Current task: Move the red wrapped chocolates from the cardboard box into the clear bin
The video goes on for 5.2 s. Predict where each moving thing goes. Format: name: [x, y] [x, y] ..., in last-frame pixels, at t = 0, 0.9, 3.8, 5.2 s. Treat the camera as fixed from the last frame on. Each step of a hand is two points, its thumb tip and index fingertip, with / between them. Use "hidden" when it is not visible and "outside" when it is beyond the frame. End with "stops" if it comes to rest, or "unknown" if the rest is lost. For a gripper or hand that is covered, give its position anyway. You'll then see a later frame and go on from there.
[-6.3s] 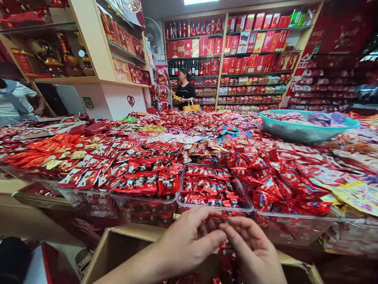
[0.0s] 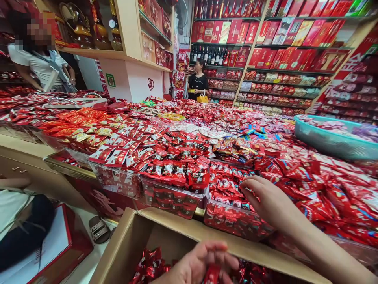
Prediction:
red wrapped chocolate: [211, 275] [226, 243] hidden hidden
red wrapped chocolate: hidden hidden [231, 272] [259, 200]
left hand: outside/[221, 235] [228, 252]/[223, 224] [232, 279]/[226, 251] [204, 234]/[206, 229]
right hand: [245, 192]/[241, 194] [243, 262]/[242, 245] outside/[242, 273] [262, 200]/[265, 206]

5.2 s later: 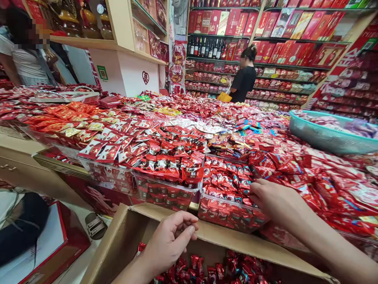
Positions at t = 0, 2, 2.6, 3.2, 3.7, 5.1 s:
red wrapped chocolate: hidden hidden [219, 281] [237, 272] [209, 188] [207, 187]
left hand: [195, 228]/[198, 224] outside/[198, 268] [214, 265]/[219, 265] outside/[213, 259] [192, 262]/[193, 258] unknown

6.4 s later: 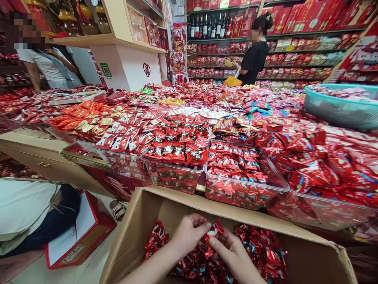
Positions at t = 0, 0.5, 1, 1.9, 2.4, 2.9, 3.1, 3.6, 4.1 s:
red wrapped chocolate: [213, 232] [217, 239] [227, 231] [219, 171] [216, 170] hidden hidden hidden hidden
left hand: [211, 221]/[209, 225] [215, 238]/[215, 232] [211, 245]/[212, 239] [202, 245]/[205, 243] [203, 249]/[204, 245] unknown
right hand: [212, 239]/[209, 236] [213, 242]/[212, 238] [244, 231]/[234, 216] [226, 177]/[224, 180] [221, 176]/[218, 177] [223, 178]/[221, 178] [223, 180]/[221, 181] [225, 174]/[223, 175] [228, 155]/[230, 158]

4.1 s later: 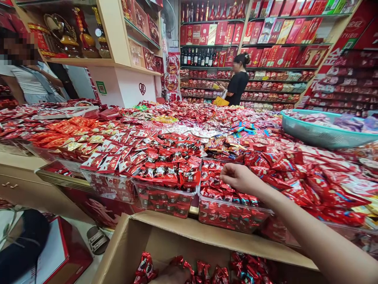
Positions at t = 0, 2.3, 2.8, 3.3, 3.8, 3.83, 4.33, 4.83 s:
red wrapped chocolate: hidden [233, 280] [229, 229] [227, 196] [224, 194] [224, 194] hidden hidden
left hand: outside/[189, 283] outside outside [201, 230]/[201, 236] [202, 234]/[201, 238] stops

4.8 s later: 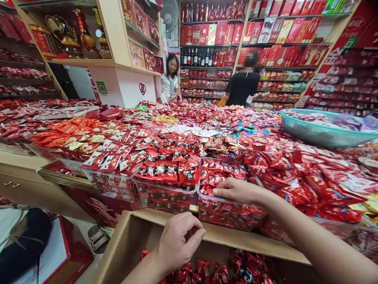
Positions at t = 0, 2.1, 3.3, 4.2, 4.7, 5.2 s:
red wrapped chocolate: hidden [213, 268] [245, 261] [226, 176] [205, 180] [205, 178]
red wrapped chocolate: hidden hidden [205, 263] [203, 264] [203, 268] [204, 271]
left hand: [201, 231]/[201, 235] [202, 268]/[196, 263] [210, 272]/[208, 280] [208, 275]/[208, 283] unknown
right hand: [215, 192]/[229, 196] [221, 268]/[222, 264] [254, 262]/[247, 255] [222, 174]/[225, 177] [207, 183]/[205, 183] [209, 178]/[208, 180]

